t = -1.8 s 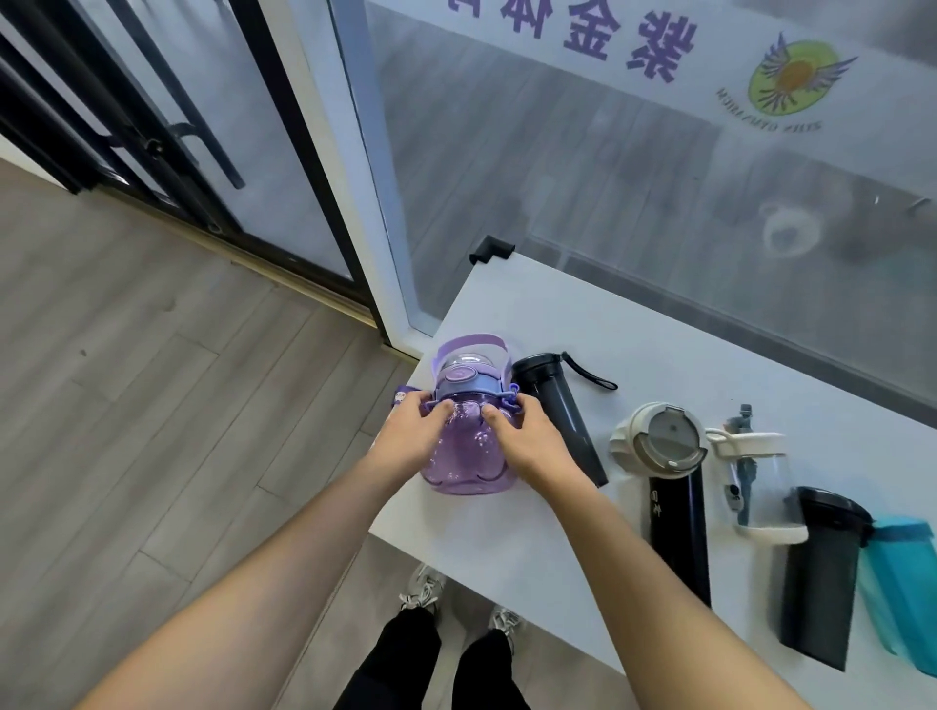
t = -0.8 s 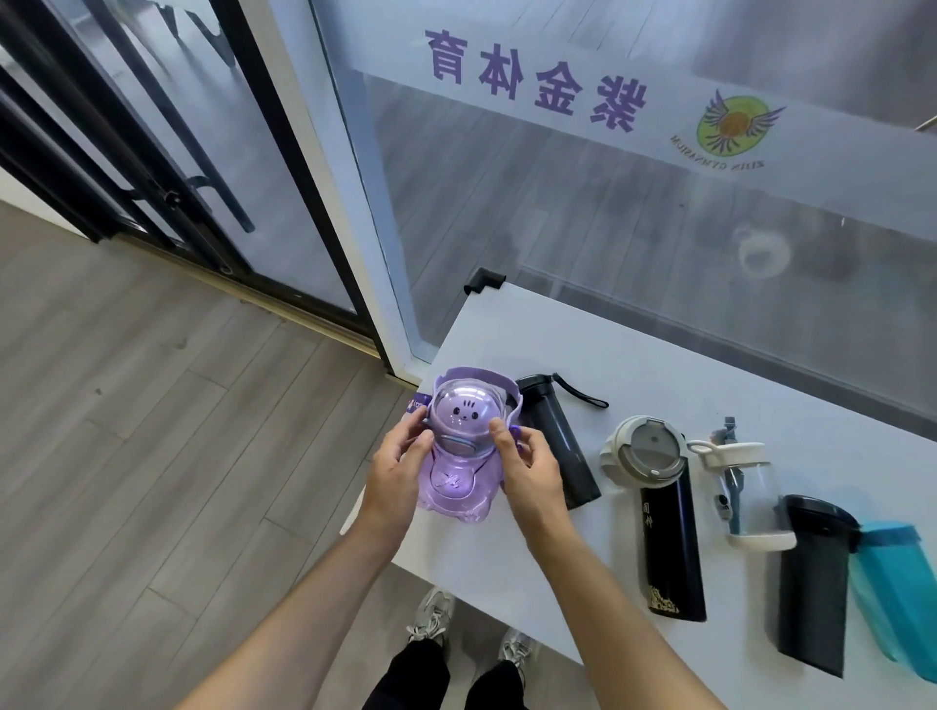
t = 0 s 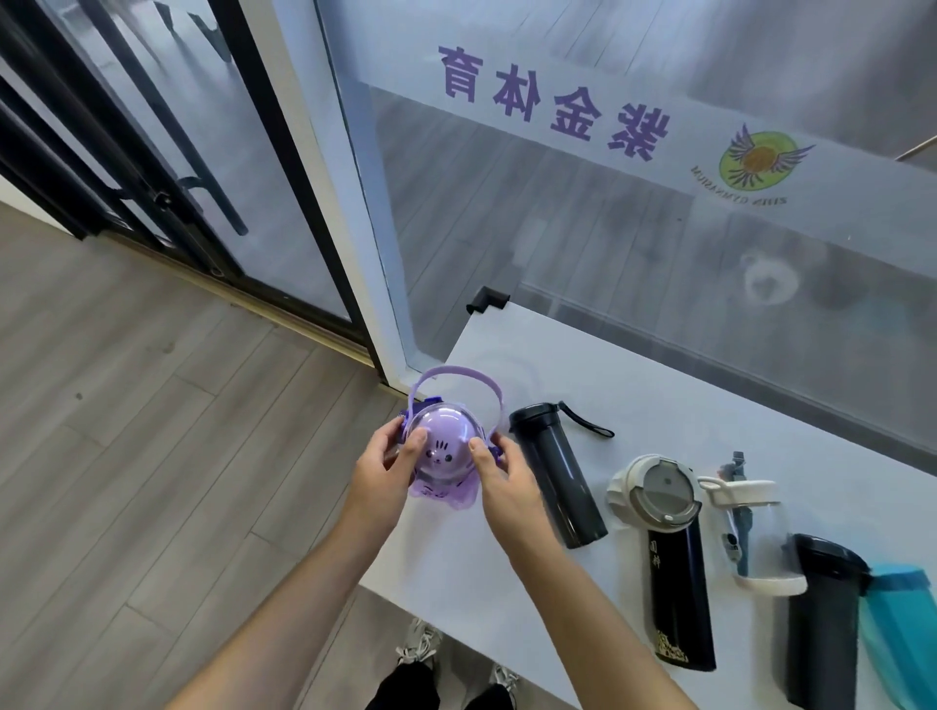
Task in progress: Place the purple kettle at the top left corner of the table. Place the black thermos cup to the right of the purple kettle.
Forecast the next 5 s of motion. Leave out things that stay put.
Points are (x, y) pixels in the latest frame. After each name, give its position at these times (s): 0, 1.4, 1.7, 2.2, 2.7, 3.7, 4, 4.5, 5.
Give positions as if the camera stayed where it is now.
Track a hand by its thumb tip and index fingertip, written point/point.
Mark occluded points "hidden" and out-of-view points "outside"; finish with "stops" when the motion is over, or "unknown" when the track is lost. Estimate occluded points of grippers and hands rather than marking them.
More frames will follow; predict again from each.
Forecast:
purple kettle with handle: (445, 448) (527, 347) (532, 341) (523, 333) (521, 319) stops
black thermos cup with strap: (559, 474) (559, 474) (559, 474) (559, 474) (559, 474) (542, 459) (541, 452) (549, 452) (558, 457)
left hand: (424, 429)/(410, 417) (482, 297)/(481, 285) (506, 284)/(526, 271) (497, 283)/(516, 283) (498, 286)/(509, 282) (494, 409)/(495, 393) (510, 438)/(511, 415) (512, 430)/(533, 398) (518, 447)/(547, 422)
right hand: (474, 439)/(484, 431) (523, 347)/(546, 291) (528, 344)/(556, 291) (521, 336)/(547, 282) (516, 319)/(549, 271) (533, 426)/(555, 395) (531, 452)/(562, 424) (535, 437)/(581, 402) (550, 464)/(589, 423)

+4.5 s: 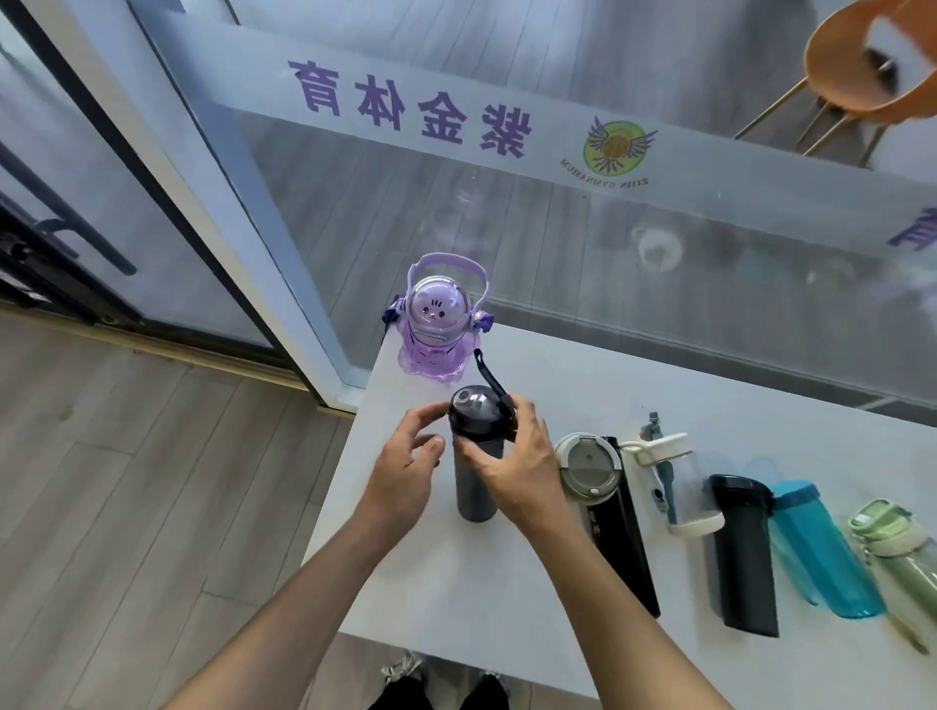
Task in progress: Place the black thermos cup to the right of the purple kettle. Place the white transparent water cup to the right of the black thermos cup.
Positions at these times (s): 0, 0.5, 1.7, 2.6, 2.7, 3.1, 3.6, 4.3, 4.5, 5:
black thermos cup with strap: (477, 451) (484, 456) (548, 338) (556, 337) (557, 336) (550, 343) (551, 342) (551, 342) (551, 340) (541, 346)
small cup with beige-gray lid: (587, 468) (587, 468) (587, 468) (584, 464) (577, 464) (579, 427) (628, 368) stops
left hand: (436, 438)/(450, 402) (441, 455)/(465, 425) (463, 358)/(459, 318) (553, 357)/(567, 306) (562, 353)/(575, 304) (552, 359)/(569, 315) (556, 358)/(574, 311) (561, 357)/(574, 310) (557, 362)/(575, 305) (591, 437)/(592, 388)
right hand: (459, 441)/(499, 397) (475, 465)/(507, 417) (542, 347)/(567, 307) (564, 475)/(594, 418) (560, 497)/(587, 425) (569, 454)/(597, 392) (611, 382)/(650, 337) (604, 379)/(647, 335) (624, 379)/(674, 334) (698, 465)/(723, 429)

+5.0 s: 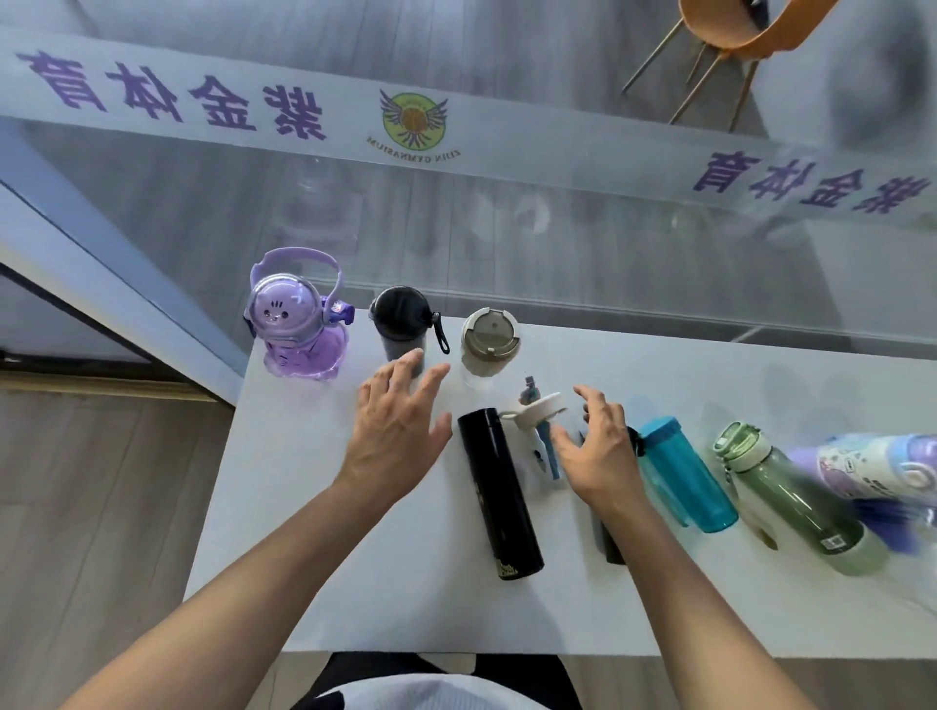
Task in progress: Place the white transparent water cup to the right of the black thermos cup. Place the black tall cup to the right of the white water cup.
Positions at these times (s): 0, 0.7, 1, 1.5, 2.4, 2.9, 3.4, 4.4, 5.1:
white transparent water cup: (543, 435) (543, 435) (556, 441) (572, 374) (569, 356) stops
tall black flask with gold print: (501, 493) (501, 493) (501, 493) (501, 493) (501, 493) (499, 490) (564, 483) (684, 359) (667, 353)
left hand: (444, 419)/(440, 370) (531, 517)/(516, 468) (524, 521)/(512, 471) (524, 520)/(522, 480) (522, 520)/(517, 475) (526, 489)/(485, 480) (562, 540)/(540, 479) (601, 513)/(588, 477) (628, 516)/(615, 485)
right hand: (555, 426)/(578, 387) (547, 422)/(568, 378) (523, 416)/(545, 387) (561, 391)/(584, 337) (557, 377)/(594, 320) (606, 442)/(625, 404) (573, 478)/(582, 427) (696, 372)/(711, 319) (679, 360)/(696, 308)

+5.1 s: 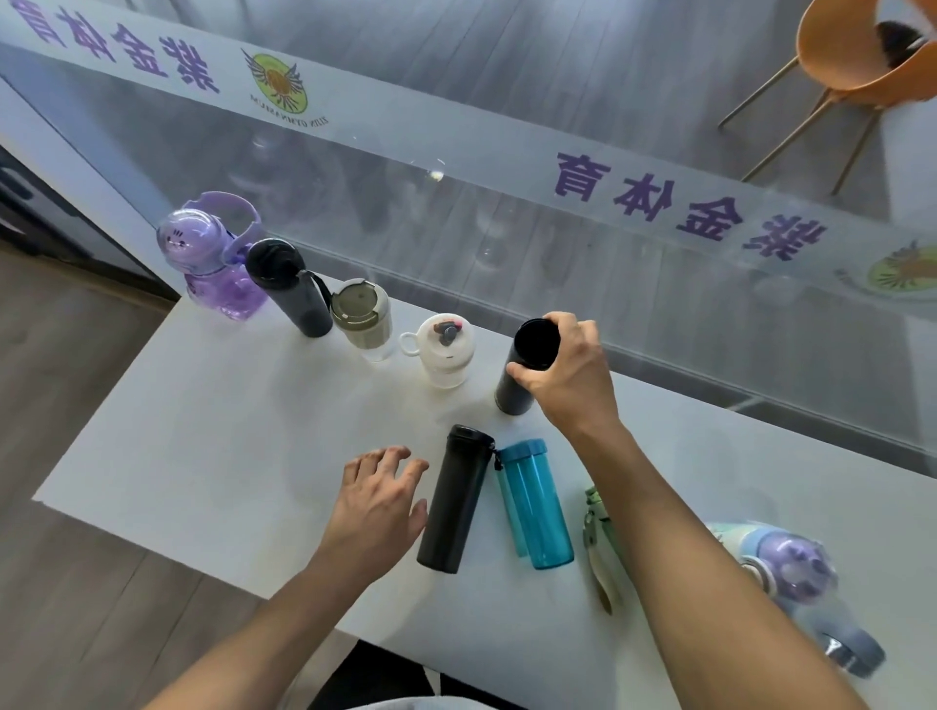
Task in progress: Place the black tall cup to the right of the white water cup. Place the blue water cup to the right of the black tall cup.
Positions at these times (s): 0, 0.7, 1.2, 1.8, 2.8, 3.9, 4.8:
teal blue water cup: (536, 504) (536, 504) (541, 504) (600, 402) (602, 405) stops
small black cup: (455, 499) (455, 499) (455, 499) (454, 503) (490, 483) (582, 505) (743, 451)
left hand: (417, 509)/(419, 476) (449, 524)/(454, 489) (460, 524)/(473, 472) (488, 478)/(481, 427) (503, 500)/(512, 437) (564, 550)/(576, 450) (613, 468)/(632, 406)
right hand: (510, 368)/(546, 320) (508, 468)/(557, 435) (515, 462)/(556, 437) (595, 417)/(632, 374) (597, 419)/(636, 372) (561, 532)/(605, 486) (743, 470)/(772, 421)

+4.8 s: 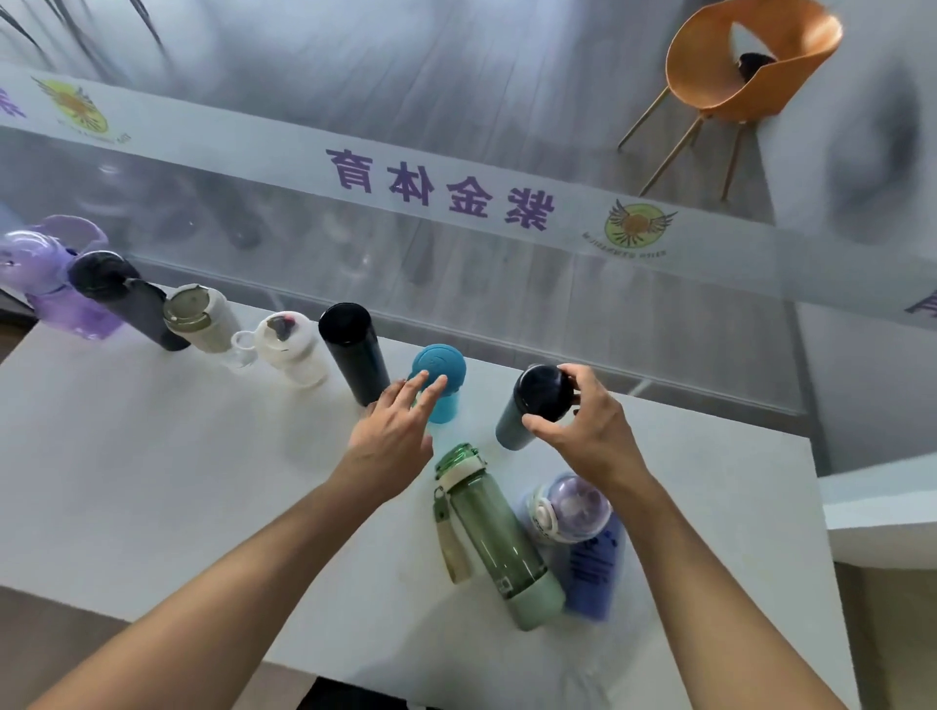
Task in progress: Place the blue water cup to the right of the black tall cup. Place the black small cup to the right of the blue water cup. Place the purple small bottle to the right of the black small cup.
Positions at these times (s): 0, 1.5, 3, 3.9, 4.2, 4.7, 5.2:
small purple patterned bottle: (567, 511) (567, 511) (578, 436) (600, 425) stops
clear bottle with gray cap: (603, 666) (603, 666) (603, 666) (603, 666) (603, 666) (603, 666) (660, 639)
left hand: (424, 434)/(437, 374) (428, 440)/(432, 375) (502, 437)/(542, 379) (516, 437)/(544, 381) (525, 462)/(543, 412) (600, 561)/(609, 514) (616, 583)/(630, 521)
right hand: (526, 419)/(554, 374) (502, 407)/(550, 363) (563, 449)/(600, 407) (633, 468)/(678, 427) (682, 567)/(717, 540) (699, 590)/(722, 563) (669, 578)/(690, 572)

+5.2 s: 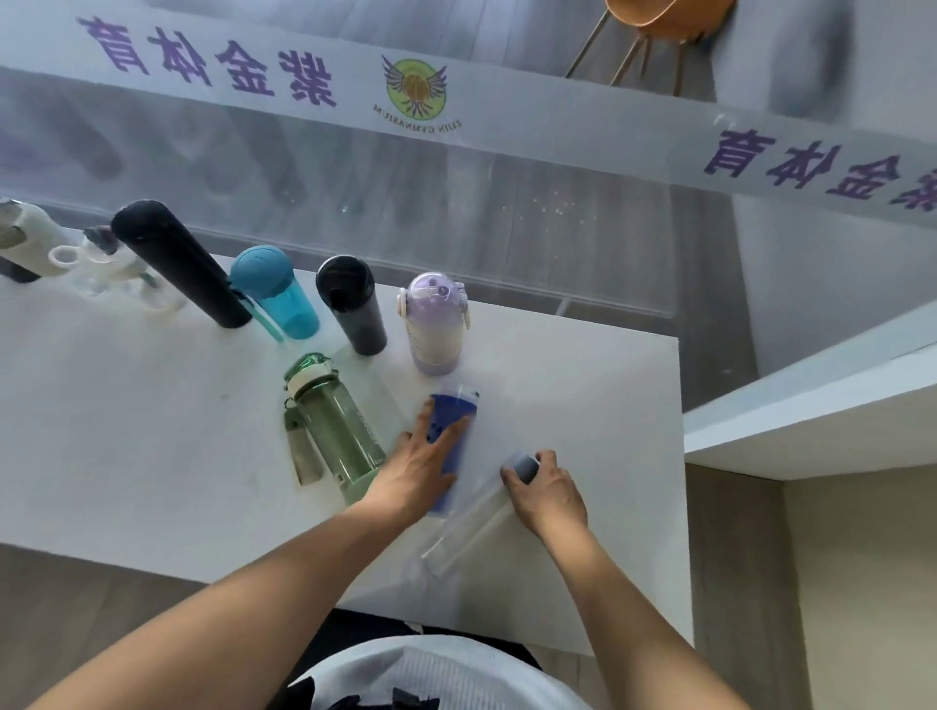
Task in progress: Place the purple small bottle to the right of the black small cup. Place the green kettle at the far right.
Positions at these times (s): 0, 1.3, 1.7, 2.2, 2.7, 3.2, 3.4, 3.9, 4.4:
clear bottle with gray cap: (480, 515) (514, 339) stops
dark blue printed cup: (447, 442) (447, 442) (447, 442) (457, 443) (507, 441) (569, 393) (585, 372) (600, 354) (601, 357)
left hand: (449, 471)/(463, 413) (450, 481)/(471, 429) (451, 481)/(473, 430) (457, 490)/(438, 402) (482, 499)/(472, 425) (474, 476)/(473, 439) (466, 479)/(466, 448) (453, 469)/(453, 440) (421, 470)/(416, 438)
right hand: (505, 465)/(536, 463) (504, 340)/(534, 302) (509, 341)/(537, 301) (534, 399)/(581, 350) (496, 440)/(533, 412) (544, 414)/(590, 364) (559, 392)/(607, 344) (578, 372)/(627, 324) (588, 388)/(660, 342)

